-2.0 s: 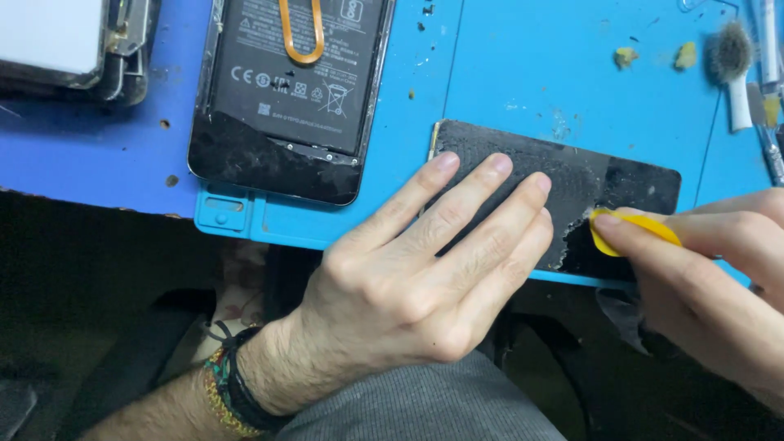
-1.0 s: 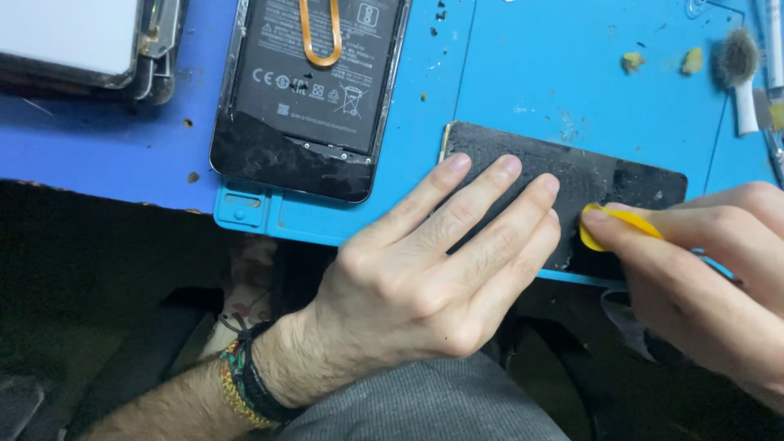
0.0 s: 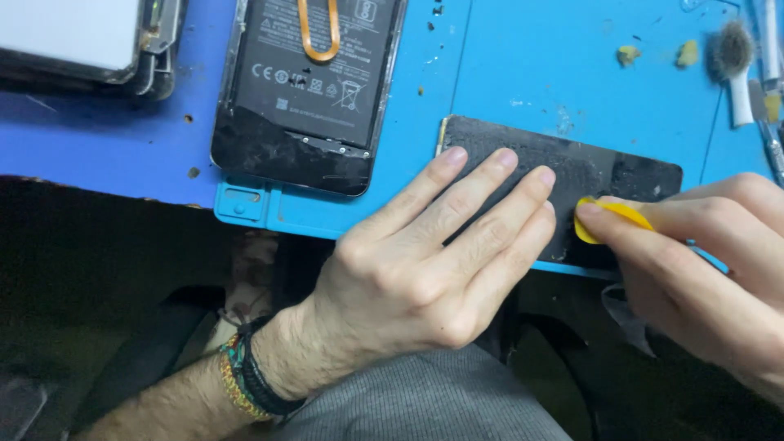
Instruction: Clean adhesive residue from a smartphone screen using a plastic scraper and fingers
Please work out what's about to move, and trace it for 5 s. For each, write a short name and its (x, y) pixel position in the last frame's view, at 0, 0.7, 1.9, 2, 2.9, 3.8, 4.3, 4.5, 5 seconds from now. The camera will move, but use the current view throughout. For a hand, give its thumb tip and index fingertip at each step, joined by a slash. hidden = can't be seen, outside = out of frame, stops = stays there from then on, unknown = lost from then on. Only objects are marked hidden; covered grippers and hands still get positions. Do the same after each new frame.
yellow plastic scraper: (617, 212) (649, 215) (649, 209) (625, 205) (627, 204) (648, 203) (638, 204) (620, 200) (628, 203)
right hand: (630, 241)/(584, 202) (654, 245)/(617, 208) (665, 231)/(615, 202) (629, 246)/(592, 194) (675, 253)/(623, 203) (671, 232)/(616, 200) (645, 244)/(600, 197) (635, 232)/(587, 191) (641, 244)/(600, 196)

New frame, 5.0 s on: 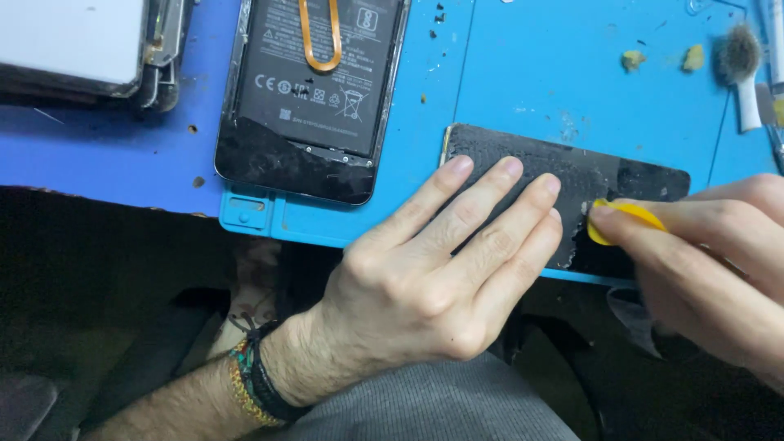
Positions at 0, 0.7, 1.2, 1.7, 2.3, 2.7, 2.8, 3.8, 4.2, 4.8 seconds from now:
yellow plastic scraper: (628, 212) (599, 207) (649, 211) (621, 201) (629, 205) (678, 209) (667, 205) (633, 196) (649, 207) (657, 205)
right hand: (641, 254)/(600, 205) (674, 238)/(623, 208) (660, 242)/(612, 200) (666, 250)/(616, 200) (675, 239)/(624, 200) (684, 238)/(638, 202) (643, 247)/(623, 210) (626, 206)/(598, 200) (648, 232)/(612, 205) (646, 251)/(635, 208)

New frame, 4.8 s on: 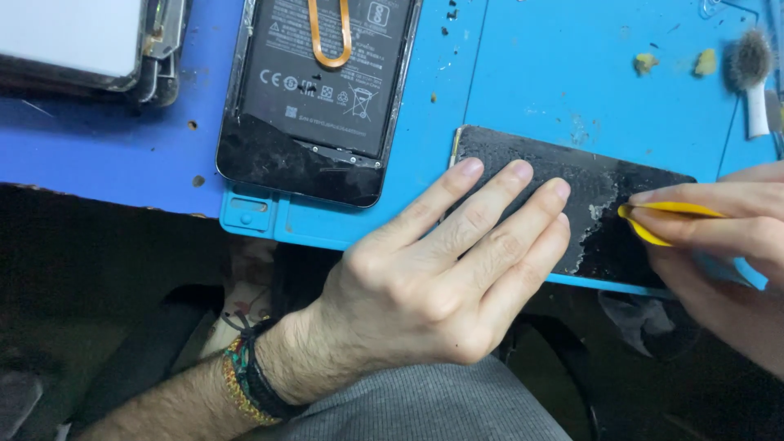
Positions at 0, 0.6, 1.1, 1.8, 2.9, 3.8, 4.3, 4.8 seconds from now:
yellow plastic scraper: (664, 208) (640, 203) (655, 207) (643, 210) (639, 209) (656, 202) (653, 204) (662, 202)
right hand: (651, 254)/(643, 211) (634, 223)/(625, 206) (660, 226)/(636, 208) (654, 231)/(623, 208) (649, 227)/(616, 208) (669, 212)/(638, 208) (671, 214)/(632, 209) (683, 216)/(642, 202)

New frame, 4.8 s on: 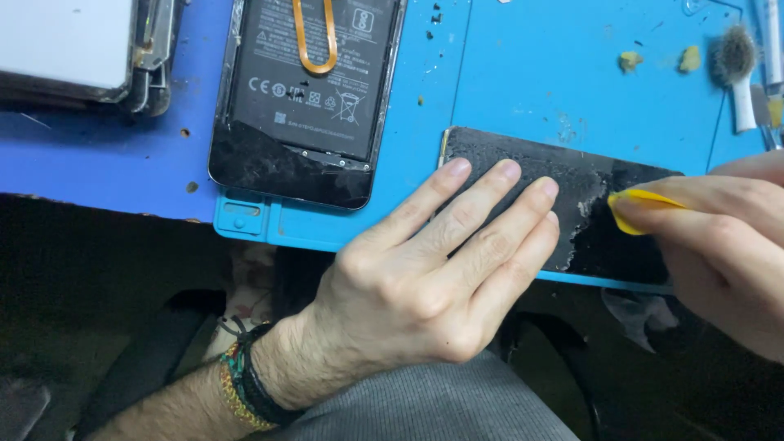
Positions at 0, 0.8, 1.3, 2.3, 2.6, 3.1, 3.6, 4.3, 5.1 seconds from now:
yellow plastic scraper: (646, 198) (669, 193) (650, 194) (635, 196) (629, 194) (630, 189) (643, 193) (626, 191) (628, 183)
right hand: (667, 212)/(626, 199) (673, 224)/(640, 191) (651, 205)/(625, 195) (641, 209)/(611, 202) (638, 207)/(600, 199) (638, 201)/(601, 196) (647, 212)/(620, 197) (634, 207)/(594, 193) (631, 197)/(597, 184)

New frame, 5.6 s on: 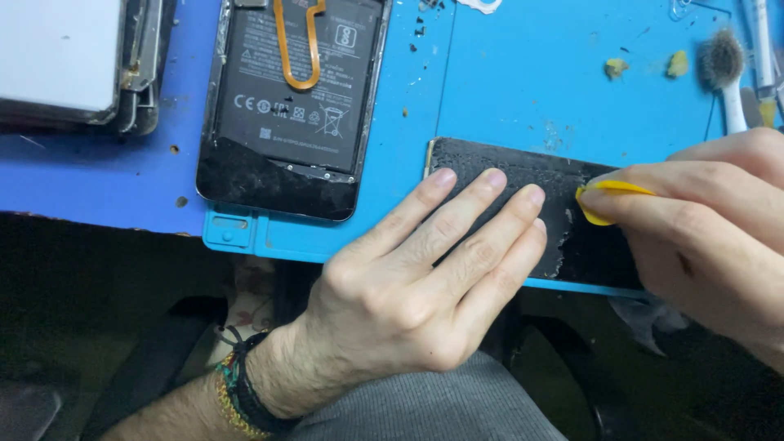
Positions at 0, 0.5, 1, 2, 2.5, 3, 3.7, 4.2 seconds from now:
yellow plastic scraper: (615, 187) (631, 189) (648, 194) (638, 195) (634, 196) (621, 193) (616, 188) (604, 188)
right hand: (628, 197)/(585, 192) (645, 199)/(604, 199) (651, 216)/(618, 197) (646, 216)/(610, 199) (646, 220)/(602, 198) (631, 209)/(588, 196) (625, 198)/(589, 192) (614, 201)/(576, 196)

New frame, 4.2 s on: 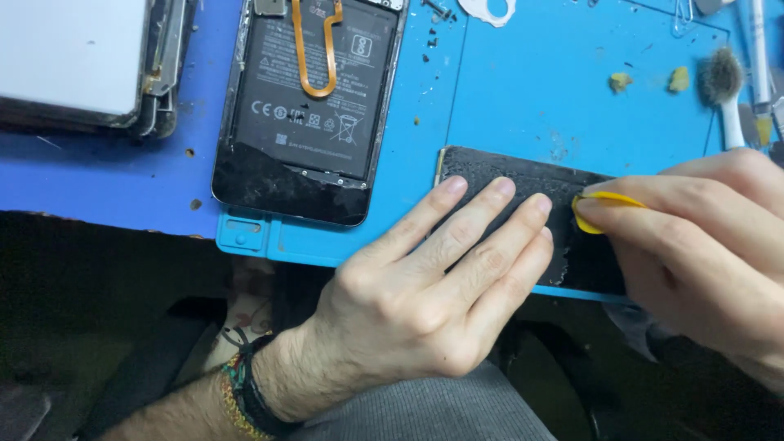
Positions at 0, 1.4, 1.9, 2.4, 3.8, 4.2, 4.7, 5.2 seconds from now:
yellow plastic scraper: (609, 197) (611, 194) (623, 193) (621, 189) (630, 188) (636, 193) (631, 190) (640, 196)
right hand: (618, 210)/(581, 205) (611, 207)/(582, 197) (622, 199)/(594, 199) (622, 203)/(593, 196) (625, 201)/(599, 193) (631, 213)/(608, 199) (625, 209)/(605, 192) (639, 219)/(610, 197)

